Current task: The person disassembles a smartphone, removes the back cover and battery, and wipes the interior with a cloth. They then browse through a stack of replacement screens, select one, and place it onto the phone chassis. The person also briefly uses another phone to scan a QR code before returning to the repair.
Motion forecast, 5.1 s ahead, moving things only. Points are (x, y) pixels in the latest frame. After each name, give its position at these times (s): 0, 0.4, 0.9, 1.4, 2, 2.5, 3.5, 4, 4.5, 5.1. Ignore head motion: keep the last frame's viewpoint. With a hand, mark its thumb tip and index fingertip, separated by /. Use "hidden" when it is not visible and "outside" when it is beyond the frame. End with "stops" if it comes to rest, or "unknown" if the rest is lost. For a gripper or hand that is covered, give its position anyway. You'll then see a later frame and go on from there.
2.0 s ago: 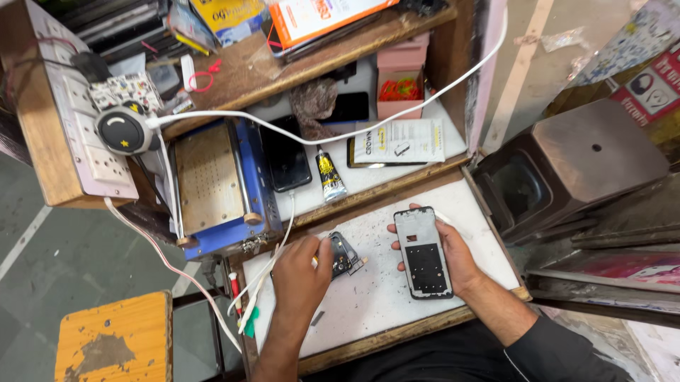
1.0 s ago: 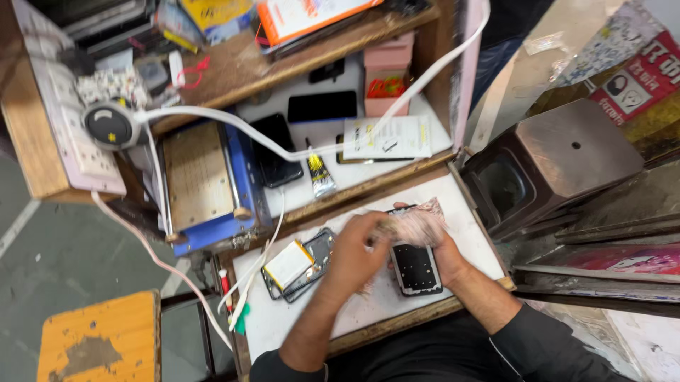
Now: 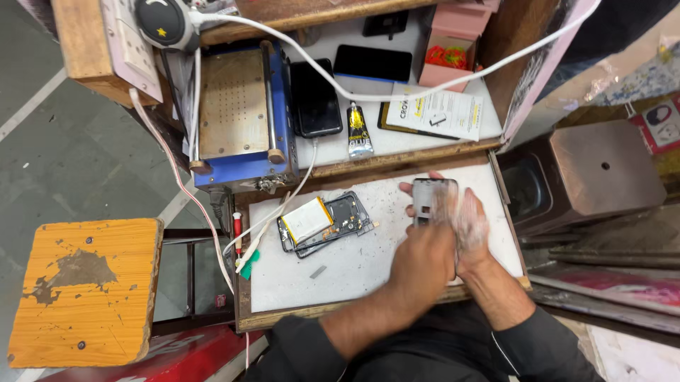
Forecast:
silver and black phone chassis: (433, 212) (446, 247) (465, 229) (459, 234) (450, 239) (460, 292) (421, 289) stops
pink patterned cloth: (469, 223) (450, 184) (436, 243) (415, 43) (393, 56) (393, 56) hidden hidden hidden hidden
left hand: (451, 246)/(450, 244) (433, 214)/(447, 194) (429, 266)/(433, 256) (396, 90)/(372, 50) (425, 292)/(396, 241) (410, 338)/(388, 296) (360, 285)/(360, 274) (383, 258)/(381, 248) (383, 257)/(379, 247) (407, 267)/(403, 260)
right hand: (473, 189)/(430, 175) (477, 209)/(438, 203) (501, 204)/(465, 171) (506, 196)/(460, 181) (517, 220)/(488, 186) (552, 293)/(512, 239) (457, 312)/(447, 282) (453, 312)/(442, 288) stops

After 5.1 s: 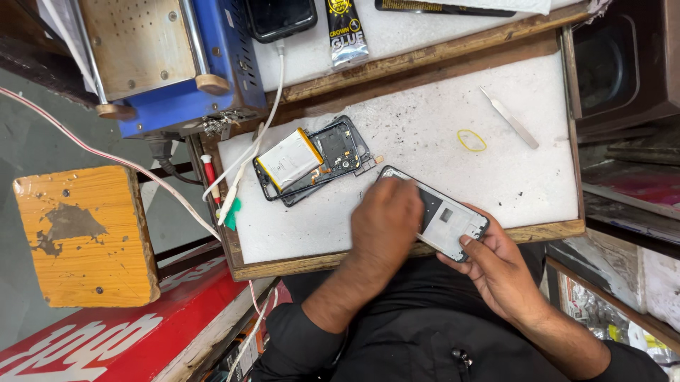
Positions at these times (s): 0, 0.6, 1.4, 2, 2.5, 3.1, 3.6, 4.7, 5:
silver and black phone chassis: (433, 214) (431, 213) (413, 196) (408, 193) (426, 213) (431, 213) (434, 215) (450, 195) (428, 220)
left hand: (413, 193)/(409, 185) (403, 204)/(409, 185) (471, 223)/(472, 211) (459, 211)/(453, 205) (383, 172)/(376, 170) (425, 195)/(420, 193) (426, 198)/(423, 198) (413, 244)/(409, 243) (419, 234)/(416, 229)
right hand: (466, 238)/(457, 209) (466, 237)/(456, 205) (457, 238)/(449, 202) (457, 237)/(451, 203) (457, 238)/(449, 207) (458, 236)/(449, 209) (459, 238)/(452, 208) (491, 244)/(494, 200) (476, 227)/(467, 168)

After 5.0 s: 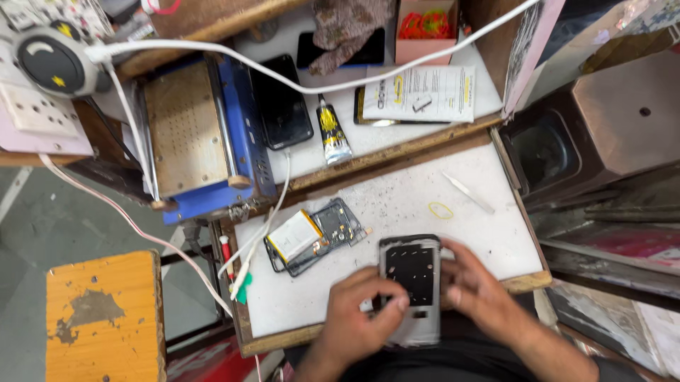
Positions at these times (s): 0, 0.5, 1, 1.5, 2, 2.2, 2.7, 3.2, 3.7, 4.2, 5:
silver and black phone chassis: (410, 289) (408, 250) (411, 254) (411, 255) (399, 255) (397, 257) (417, 255) (415, 258) (405, 249) (407, 247) (433, 250)
pink patterned cloth: (346, 29) (346, 29) hidden hidden hidden hidden hidden hidden (332, 17) (396, 156) (406, 237)
left hand: (401, 301)/(398, 296) (397, 236)/(393, 229) (406, 227)/(398, 222) (398, 224)/(392, 228) (359, 267)/(353, 278) (350, 280)/(345, 290) (343, 273)/(336, 269) (311, 230)/(303, 215) (363, 35)/outside (381, 162)/(377, 146) (403, 254)/(405, 226)
right hand: (452, 293)/(440, 242) (422, 244)/(413, 218) (420, 248)/(411, 222) (421, 250)/(413, 221) (423, 248)/(417, 220) (425, 250)/(418, 221) (451, 250)/(453, 216) (445, 264)/(434, 236) (435, 252)/(427, 226) (438, 251)/(428, 226) (436, 258)/(426, 230)

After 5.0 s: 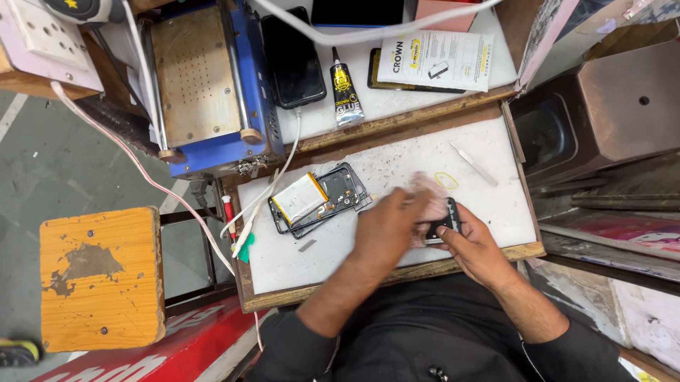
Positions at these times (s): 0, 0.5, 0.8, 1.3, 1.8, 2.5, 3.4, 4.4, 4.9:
silver and black phone chassis: (438, 222) (423, 218) (435, 205) (434, 198) (399, 202) (426, 205) (409, 230) (392, 217) (392, 217)
pink patterned cloth: (427, 198) (369, 211) (401, 216) (400, 217) (419, 226) (246, 214) (240, 194) stops
left hand: (410, 223)/(415, 195) (363, 231)/(363, 202) (410, 250)/(402, 220) (389, 238)/(394, 216) (416, 253)/(426, 227) (247, 236)/(238, 211) (390, 274)/(376, 237) (330, 228)/(315, 206) (312, 213)/(289, 189)
right hand: (440, 230)/(432, 202) (458, 221)/(448, 196) (469, 217)/(465, 185) (477, 210)/(477, 169) (438, 224)/(434, 183) (477, 202)/(457, 177) (456, 233)/(439, 232) (467, 205)/(455, 201) (464, 224)/(455, 221)

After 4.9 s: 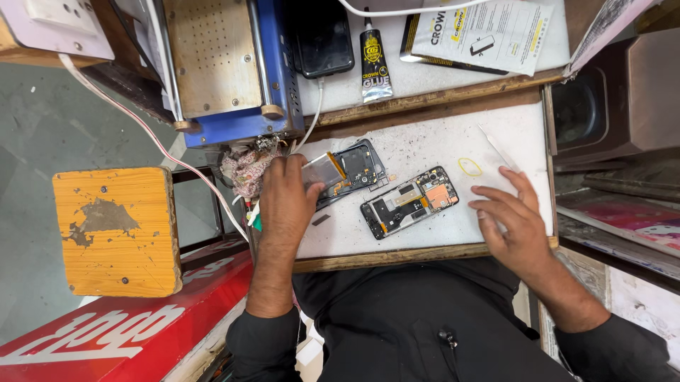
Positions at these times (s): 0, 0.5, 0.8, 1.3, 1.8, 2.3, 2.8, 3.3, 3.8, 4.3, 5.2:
silver phone battery with yellow edge: (321, 172) (308, 189) (321, 211) (338, 222) (316, 213) (309, 211) (289, 199) (287, 197) (414, 213) (405, 202) (400, 198)
left hand: (323, 189)/(300, 163) (309, 194)/(306, 182) (326, 216)/(324, 194) (327, 215)/(341, 196) (324, 214)/(328, 197) (315, 214)/(318, 195) (291, 203)/(290, 181) (257, 200)/(296, 179) (425, 239)/(417, 202) (417, 229)/(402, 198) (395, 194)/(391, 173)
right hand: (480, 211)/(470, 207) (433, 216)/(431, 193) (430, 215)/(427, 197) (422, 215)/(420, 207) (378, 243)/(375, 230) (341, 221)/(344, 218) (335, 214)/(339, 215) (321, 242)/(319, 229) (341, 288)/(326, 272) (462, 233)/(450, 220) (431, 228)/(426, 203)

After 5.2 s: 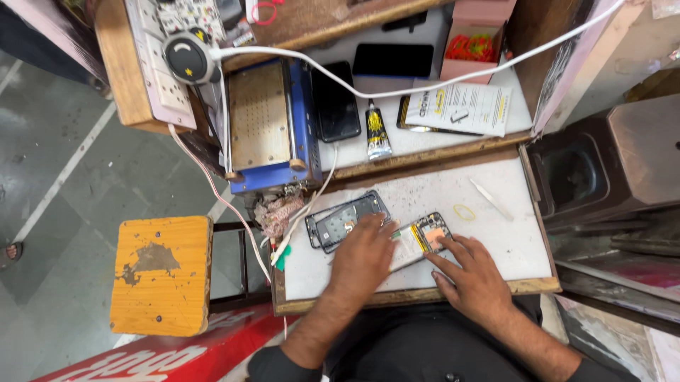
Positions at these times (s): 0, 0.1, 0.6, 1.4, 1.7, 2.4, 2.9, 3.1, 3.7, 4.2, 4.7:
stack of black replacement screens: hidden hidden hidden hidden hidden hidden hidden hidden hidden outside (415, 223)
left hand: (396, 239)/(392, 221) (362, 197)/(357, 180) (221, 1)/outside outside outside outside outside outside outside outside (407, 221)/(418, 217)
right hand: (435, 275)/(429, 251) (435, 274)/(430, 249) (438, 274)/(437, 250) (441, 273)/(438, 254) (442, 274)/(438, 255) (443, 271)/(439, 252) (443, 274)/(439, 255) (444, 275)/(439, 256) (442, 274)/(437, 255) (442, 273)/(436, 254) (488, 239)/(436, 227)

